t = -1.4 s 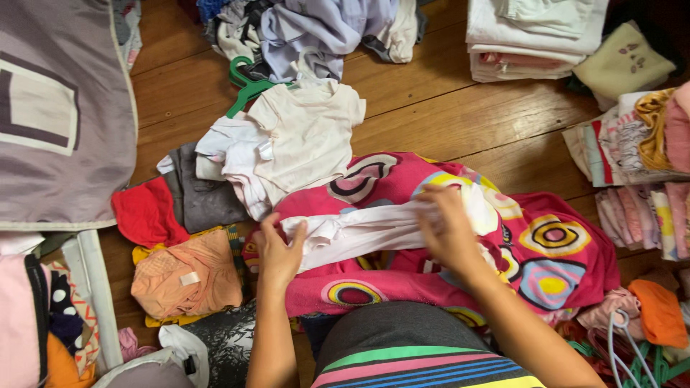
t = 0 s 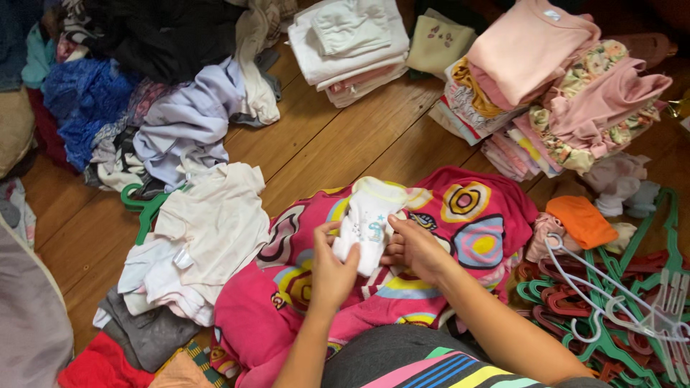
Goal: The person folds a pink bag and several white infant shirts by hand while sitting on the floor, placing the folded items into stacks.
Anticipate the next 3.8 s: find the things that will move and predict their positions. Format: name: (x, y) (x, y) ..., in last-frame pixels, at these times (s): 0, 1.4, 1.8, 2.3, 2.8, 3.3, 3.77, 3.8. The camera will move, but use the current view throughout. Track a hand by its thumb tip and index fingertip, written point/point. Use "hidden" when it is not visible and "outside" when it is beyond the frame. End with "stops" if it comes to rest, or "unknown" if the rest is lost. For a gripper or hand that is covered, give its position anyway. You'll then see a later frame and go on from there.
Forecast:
white onesie with blue print: (369, 224) (584, 102) stops
white onesie with floral print: (216, 224) (216, 224) (216, 224) (213, 236) (232, 254) (240, 269) (257, 275) (258, 275)
translucent white hanger: (188, 167) (188, 167) (188, 167) (188, 167) (242, 195) (253, 208) hidden hidden
left hand: (357, 245)/(337, 228) (302, 242)/(293, 229) (226, 308)/(222, 302) (232, 284)/(242, 275) (226, 282)/(207, 268) (258, 295)/(207, 284) (234, 295)/(224, 283) (244, 294)/(235, 287)
right hand: (390, 218)/(385, 231) (464, 118)/(490, 92) (256, 251)/(244, 245) (231, 252)/(235, 259) (251, 298)/(243, 277) (250, 238)/(234, 238) (257, 232)/(252, 225) (255, 234)/(251, 225)

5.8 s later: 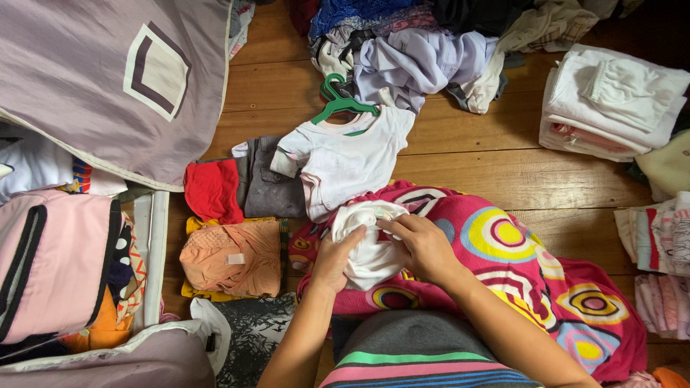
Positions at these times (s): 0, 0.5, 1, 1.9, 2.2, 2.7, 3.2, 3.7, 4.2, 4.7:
white onesie with floral print: (367, 241) (367, 226) (405, 254) (463, 239) (481, 252) (451, 250) (447, 217) (404, 240) (413, 229) (411, 244)
translucent white hanger: hidden hidden (405, 219) outside outside hidden hidden hidden hidden hidden
left hand: (356, 228)/(364, 218) (351, 210)/(344, 200) (392, 246)/(381, 232) (479, 232)/(489, 226) (491, 257)/(499, 237) (443, 248)/(444, 225) (393, 228)/(409, 215) (378, 220)/(412, 216) (412, 235)/(415, 209) (392, 240)/(406, 218)
right hand: (397, 242)/(382, 221) (404, 237)/(395, 225) (432, 220)/(429, 217) outside (581, 272)/(569, 264) (514, 238)/(482, 210) (486, 211)/(527, 163) (441, 222)/(422, 214) (434, 253)/(434, 213) (478, 233)/(452, 210)

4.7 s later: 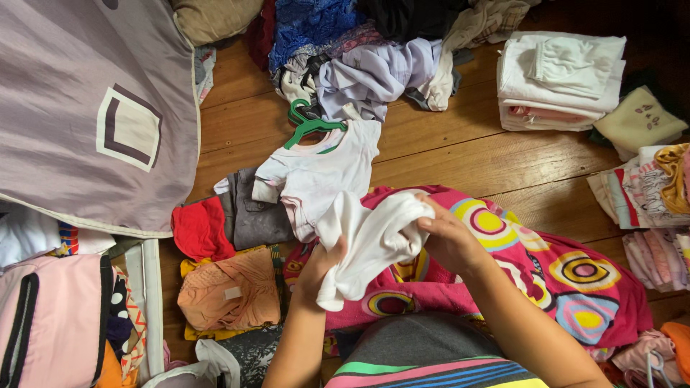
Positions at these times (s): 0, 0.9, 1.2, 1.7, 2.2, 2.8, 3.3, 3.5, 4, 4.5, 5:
white onesie with floral print: (369, 242) (374, 247) (373, 245) (364, 231) (415, 194) (331, 228) (326, 221) (324, 219) (326, 213) (330, 207) (328, 205)
left hand: (347, 241)/(361, 219) (354, 255)/(362, 221) (349, 250)/(361, 221) (301, 216)/(340, 201) (352, 222)/(335, 197) (307, 247)/(307, 248) (330, 265)/(332, 273) (327, 259)/(325, 266) (345, 258)/(344, 254) (353, 258)/(348, 253) (341, 251)/(337, 241)
right hand: (425, 220)/(401, 203) (416, 231)/(394, 197) (404, 213)/(411, 191) (439, 188)/(447, 188) (443, 132)/(455, 118) (327, 214)/(324, 203) (377, 285)/(374, 277) (370, 287)/(362, 280) (352, 263)/(355, 256) (358, 255)/(361, 250) (360, 265)/(362, 258)

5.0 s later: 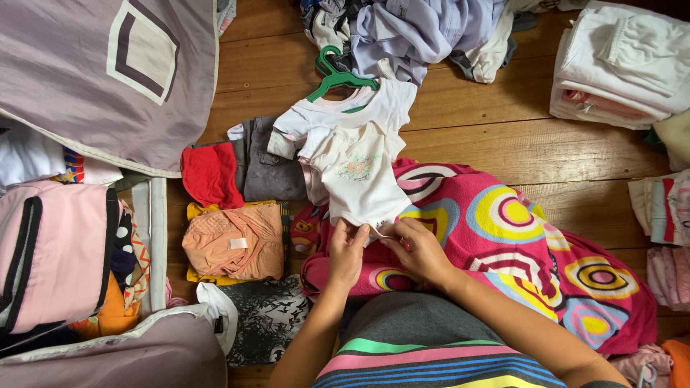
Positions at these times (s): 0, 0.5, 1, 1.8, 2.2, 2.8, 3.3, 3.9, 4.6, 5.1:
white onesie with floral print: (359, 176) (361, 175) (361, 175) (361, 176) (368, 190) (409, 157) (390, 181) (377, 167) (364, 186) (441, 162)
left hand: (365, 225)/(362, 214) (379, 228)/(364, 211) (374, 227)/(362, 209) (377, 223)/(350, 198) (366, 200)/(347, 160) (354, 196)/(351, 177) (311, 168)/(319, 156) (379, 147)/(367, 115) (321, 224)/(324, 217) (324, 185)/(327, 178)
right hand: (385, 243)/(388, 236) (387, 234)/(391, 233) (388, 232)/(392, 230) (384, 239)/(389, 233) (397, 209)/(397, 199) (450, 170)/(459, 116) (463, 177)/(454, 175) (431, 177)/(435, 165) (416, 203)/(406, 190) (494, 175)/(469, 158)

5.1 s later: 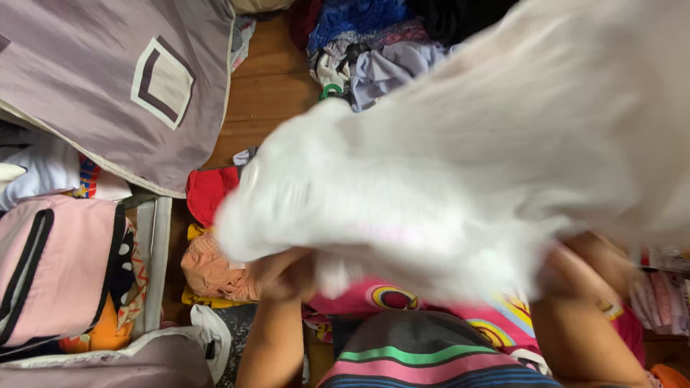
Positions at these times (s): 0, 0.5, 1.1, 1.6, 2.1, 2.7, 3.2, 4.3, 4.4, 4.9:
white onesie with floral print: (431, 183) (403, 216) (433, 248) (429, 243) (434, 247) (419, 238) (420, 239) (445, 247) (446, 246) (440, 248)
left hand: (325, 202)/(328, 196) (343, 259)/(358, 226) (346, 308)/(366, 286) (365, 258)/(358, 260) (350, 201)/(340, 212) (348, 198)/(351, 208) (352, 199)/(358, 203) (376, 240)/(367, 230) (369, 240)/(360, 238) (355, 242)/(347, 252)
right hand: (478, 196)/(456, 180) (491, 213)/(479, 196) (506, 293)/(496, 275) (482, 277)/(486, 261) (490, 215)/(497, 205) (459, 199)/(468, 197) (462, 200)/(468, 196) (389, 244)/(389, 214) (389, 236)/(385, 216) (383, 270)/(375, 245)

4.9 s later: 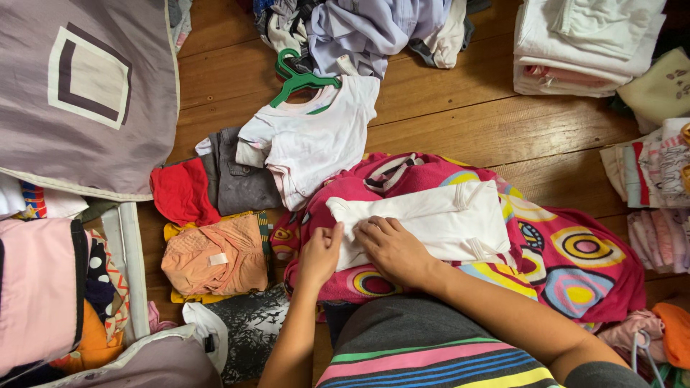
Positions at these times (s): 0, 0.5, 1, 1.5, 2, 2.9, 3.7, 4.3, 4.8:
white onesie with floral print: (426, 223) (448, 217) (478, 217) (457, 227) (490, 224) outside outside outside outside
left hand: (337, 226)/(331, 237) (383, 215)/(380, 212) (491, 238)/(501, 200) (423, 219)/(404, 200) (470, 218)/(464, 197) (514, 206)/(509, 191) (473, 211)/(471, 201) (454, 212)/(457, 203) (390, 179)/(393, 175)
right hand: (368, 255)/(355, 231) (387, 251)/(395, 192) (497, 226)/(507, 201) (514, 226)/(501, 231) (516, 236)/(524, 232) outside outside outside (498, 104)/(531, 75)

